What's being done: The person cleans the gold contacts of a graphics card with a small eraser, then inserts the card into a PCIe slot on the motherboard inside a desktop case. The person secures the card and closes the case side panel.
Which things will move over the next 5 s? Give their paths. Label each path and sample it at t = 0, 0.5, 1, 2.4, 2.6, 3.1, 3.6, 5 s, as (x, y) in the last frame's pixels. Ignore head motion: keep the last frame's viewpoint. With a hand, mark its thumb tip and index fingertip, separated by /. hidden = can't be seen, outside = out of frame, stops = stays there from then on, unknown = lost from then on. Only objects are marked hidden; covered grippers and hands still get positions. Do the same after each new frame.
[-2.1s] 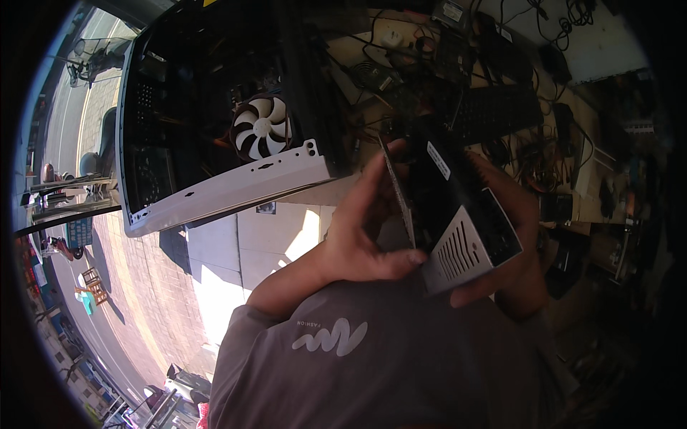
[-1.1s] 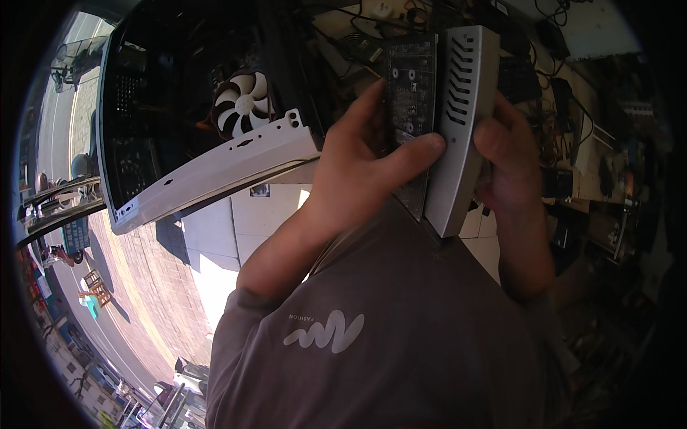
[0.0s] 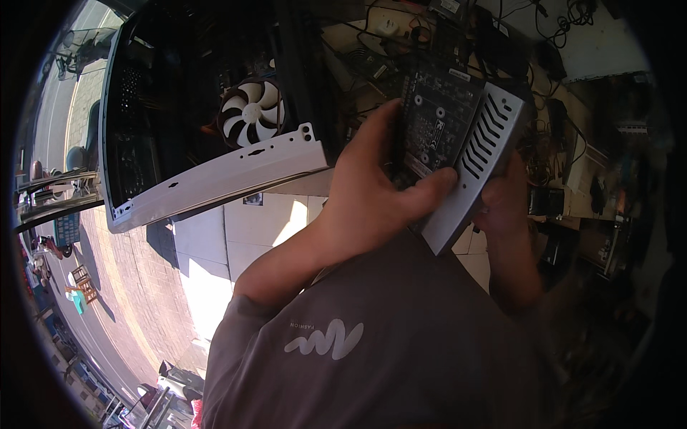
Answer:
graphics card with silver shroud: (456, 150) (475, 169) (473, 228) (472, 168) (470, 134) (426, 181) (438, 187) (446, 192)
left hand: (452, 175)/(407, 105) (451, 215)/(403, 115) (436, 255)/(408, 149) (450, 220)/(410, 100) (465, 163)/(430, 89) (414, 176)/(402, 163) (430, 189)/(414, 170) (430, 220)/(406, 157)
right hand: (478, 187)/(455, 119) (493, 243)/(470, 135) (471, 286)/(459, 164) (484, 254)/(470, 116) (499, 176)/(472, 112) (436, 183)/(422, 152) (450, 199)/(438, 165) (452, 248)/(442, 170)

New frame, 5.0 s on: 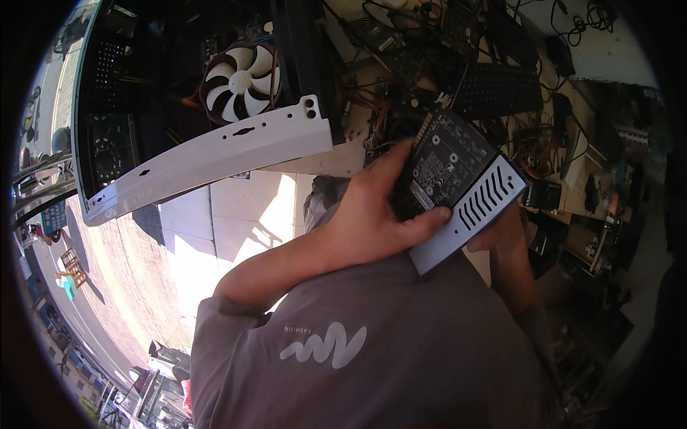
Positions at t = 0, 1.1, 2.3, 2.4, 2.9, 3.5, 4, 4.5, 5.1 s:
graphics card with silver shroud: (459, 184) (457, 179) (446, 182) (445, 183) (448, 180) (445, 177) (439, 173) (446, 167) (465, 127)
small eraser in blue sleeve: hidden (483, 230) hidden hidden hidden hidden (486, 197) stops
left hand: (440, 215)/(417, 141) (393, 177)/(401, 155) (401, 141)/(416, 152) (401, 142)/(414, 154) (412, 145)/(423, 149) (417, 149)/(423, 133) (413, 136)/(419, 132) (428, 137)/(431, 134) (437, 178)/(434, 142)
right hand: (463, 247)/(454, 158) (477, 196)/(465, 159) (456, 189)/(448, 161) (454, 188)/(447, 160) (459, 179)/(451, 158) (462, 166)/(454, 150) (466, 151)/(452, 141) (470, 152)/(459, 137) (514, 146)/(493, 128)

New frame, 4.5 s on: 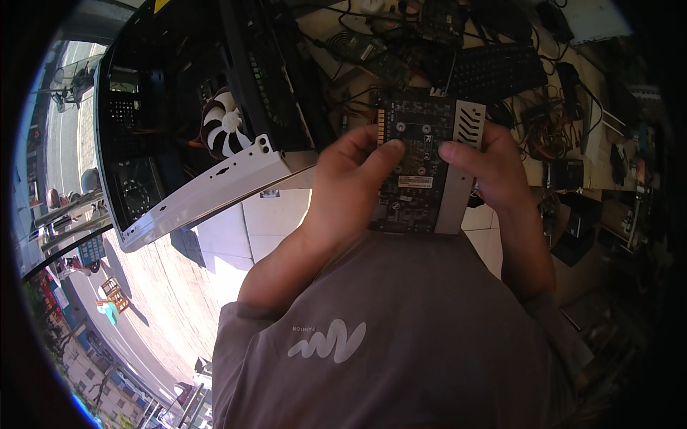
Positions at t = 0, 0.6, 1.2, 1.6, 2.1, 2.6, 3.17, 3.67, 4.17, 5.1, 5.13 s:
graphics card with silver shroud: (424, 166) (436, 123) (412, 164) (378, 156) (372, 177) (288, 165) (261, 156) (255, 150) (253, 142) (260, 135) (259, 135)
small eraser in blue sleeve: (473, 188) (476, 185) (501, 209) (453, 228) (482, 184) (475, 166) (407, 161) (348, 159) (372, 137) (330, 159) (327, 152)
left hand: (397, 142)/(405, 137) (408, 180)/(408, 145) (273, 159)/(358, 128) (378, 197)/(405, 145) (369, 227)/(393, 166) (308, 222)/(308, 149) (267, 194)/(267, 150) (300, 229)/(271, 202) (278, 199)/(268, 176) (281, 188)/(275, 173) (281, 188)/(275, 173)
right hand: (446, 147)/(436, 133) (493, 132)/(473, 117) (479, 159)/(467, 150) (468, 176)/(454, 165) (497, 185)/(473, 155) (464, 177)/(451, 153) (306, 190)/(312, 170) (301, 176)/(307, 159) (353, 157)/(334, 117) (324, 171)/(318, 144) (324, 167)/(316, 141)

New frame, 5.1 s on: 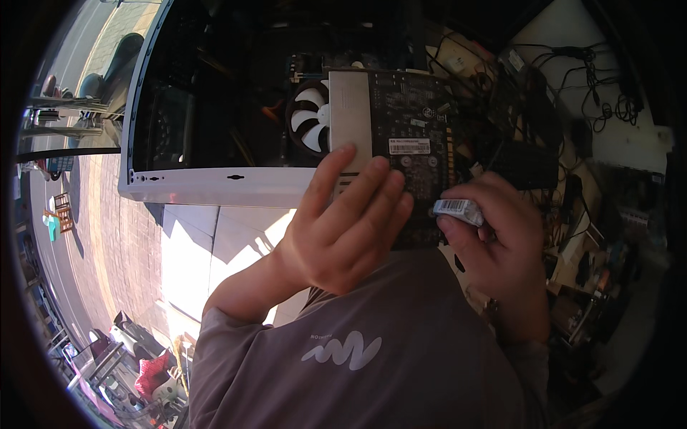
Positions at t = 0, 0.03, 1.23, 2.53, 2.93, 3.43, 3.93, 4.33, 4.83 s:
small eraser in blue sleeve: (457, 210) (458, 204) (486, 186) (481, 197) (466, 223) (467, 197) (468, 156) (461, 132) (466, 123)
left hand: (387, 211)/(397, 197) (386, 212)/(396, 198) (384, 203)/(391, 189) (380, 197)/(390, 183) (382, 202)/(391, 183) (385, 201)/(390, 186) (381, 206)/(390, 190) (377, 208)/(388, 191) (376, 210)/(389, 192)
right hand: (446, 218)/(452, 194) (447, 214)/(453, 190) (486, 196)/(480, 163) (478, 206)/(484, 178) (448, 223)/(459, 198) (446, 211)/(463, 189) (445, 175)/(462, 157) (445, 154)/(463, 143) (451, 149)/(467, 139)

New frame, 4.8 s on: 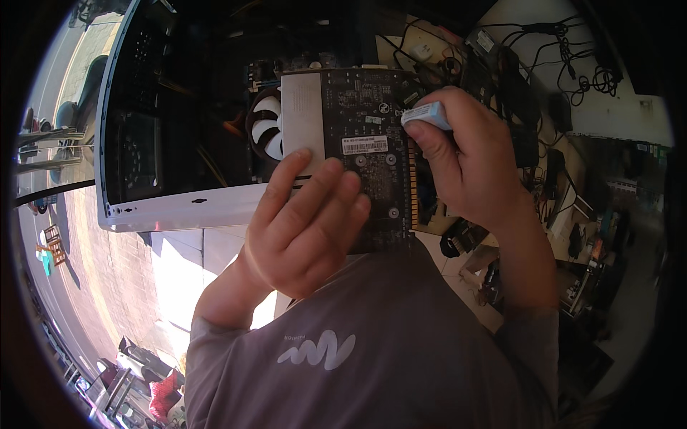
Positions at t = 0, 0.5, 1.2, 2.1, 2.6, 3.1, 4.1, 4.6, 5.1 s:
graphics card with silver shroud: (349, 153) (351, 155) (347, 151) (348, 151) (344, 146) (348, 148) (373, 143) (368, 293) (397, 266)
small eraser in blue sleeve: (426, 116) (430, 154) (426, 139) (428, 211) (423, 110) (425, 128) (495, 191) (477, 239) (463, 269)
left hand: (342, 215)/(352, 197) (343, 219)/(352, 198) (343, 215)/(351, 194) (346, 210)/(352, 193) (344, 206)/(350, 189) (345, 207)/(352, 187) (355, 278)/(254, 138) (341, 246)/(383, 205) (394, 240)/(413, 217)
right hand: (413, 145)/(429, 133) (409, 153)/(431, 143) (405, 176)/(424, 153) (409, 201)/(426, 179) (404, 144)/(426, 131) (413, 158)/(431, 148) (422, 195)/(427, 166) (421, 281)/(398, 308) (509, 232)/(480, 220)

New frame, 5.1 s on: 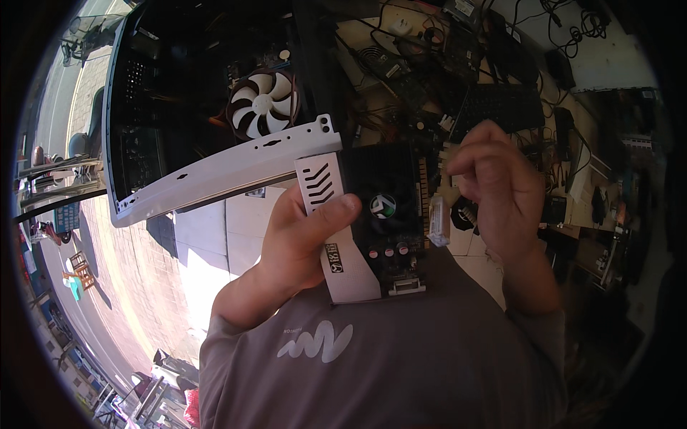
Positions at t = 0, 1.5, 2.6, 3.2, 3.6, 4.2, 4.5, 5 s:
graphics card with silver shroud: (367, 223) (373, 276) (384, 253) (363, 290) (380, 270) (366, 231) (361, 223) (364, 207)
small eraser in blue sleeve: (439, 220) hidden (400, 224) (430, 250) (440, 220) (450, 188) (445, 181) (430, 249)
left hand: (355, 193)/(381, 173) (363, 266)/(367, 240) (378, 243)/(381, 238) (346, 280)/(355, 264) (361, 256)/(373, 230) (356, 208)/(380, 186) (350, 200)/(370, 180) (350, 183)/(370, 180)
right hand: (483, 168)/(452, 163) (422, 323)/(420, 325) (399, 227)/(402, 225) (423, 258)/(423, 249) (436, 233)/(435, 212) (427, 211)/(440, 186) (417, 209)/(430, 178) (421, 243)/(429, 217)

